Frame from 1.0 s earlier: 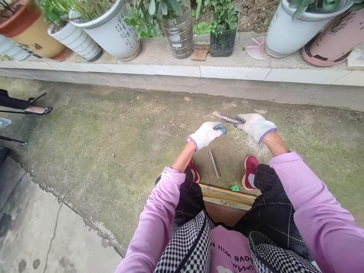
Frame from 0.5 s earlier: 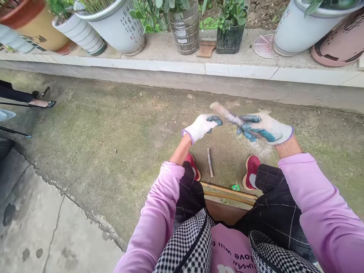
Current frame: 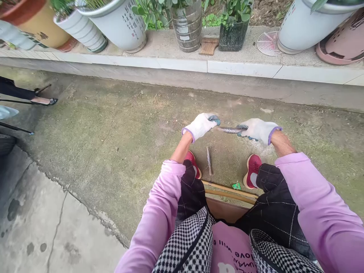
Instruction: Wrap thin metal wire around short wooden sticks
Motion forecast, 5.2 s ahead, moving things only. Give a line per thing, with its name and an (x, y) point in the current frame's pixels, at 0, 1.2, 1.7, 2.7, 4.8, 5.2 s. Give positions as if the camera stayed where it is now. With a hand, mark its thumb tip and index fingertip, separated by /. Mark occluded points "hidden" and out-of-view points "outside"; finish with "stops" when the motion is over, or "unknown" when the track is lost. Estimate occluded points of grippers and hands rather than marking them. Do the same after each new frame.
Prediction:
thick wooden stick with wire coil: (233, 130) (229, 142) (235, 110) (228, 118) (227, 133) (228, 130)
thin metal wire: (227, 130) (224, 142) (233, 110) (225, 117) (224, 133) (226, 129)
left hand: (219, 124)/(218, 126) (223, 125)/(221, 126) (228, 128)/(230, 130) (226, 131)/(224, 131) (218, 131)/(217, 132) (221, 126)/(222, 126)
right hand: (239, 136)/(236, 136) (236, 148)/(233, 145) (233, 118)/(235, 116) (232, 128)/(229, 121) (228, 141)/(226, 139) (231, 142)/(230, 137)

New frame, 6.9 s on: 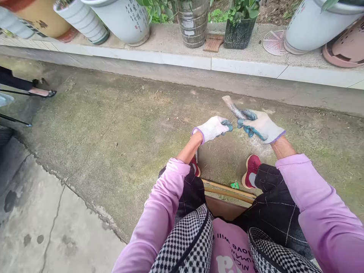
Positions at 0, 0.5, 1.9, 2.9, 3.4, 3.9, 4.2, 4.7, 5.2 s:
thick wooden stick with wire coil: (238, 113) (231, 143) (238, 116) (240, 134) (237, 121) (234, 142) (242, 119) (241, 115) (242, 125)
thin metal wire: (236, 112) (228, 142) (236, 115) (237, 133) (234, 121) (231, 142) (240, 118) (238, 113) (237, 120)
right hand: (234, 123)/(234, 117) (237, 153)/(234, 150) (235, 129)/(238, 123) (240, 145)/(238, 140) (239, 129)/(237, 126) (238, 150)/(238, 147) (239, 133)/(240, 126) (240, 124)/(238, 120) (237, 128)/(236, 126)

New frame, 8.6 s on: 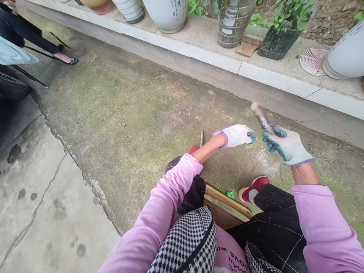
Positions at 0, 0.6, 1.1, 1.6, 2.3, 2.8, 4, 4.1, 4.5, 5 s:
thick wooden stick with wire coil: (265, 124) (249, 151) (273, 126) (262, 127) (262, 138) (257, 140) (247, 147) (246, 150) (271, 127) (253, 138)
thin metal wire: (263, 122) (245, 150) (271, 124) (260, 126) (260, 137) (253, 140) (243, 147) (243, 149) (269, 124) (250, 137)
left hand: (251, 141)/(246, 142) (242, 136)/(239, 136) (254, 133)/(256, 135) (254, 142)/(250, 146) unknown
right hand: (258, 135)/(264, 134) (252, 159)/(251, 157) (262, 139)/(267, 135) (257, 136)/(263, 135) (259, 151)/(260, 147) (256, 147)/(256, 146) (250, 156)/(251, 155) (250, 159)/(250, 157) (263, 139)/(266, 135) (256, 145)/(256, 145)

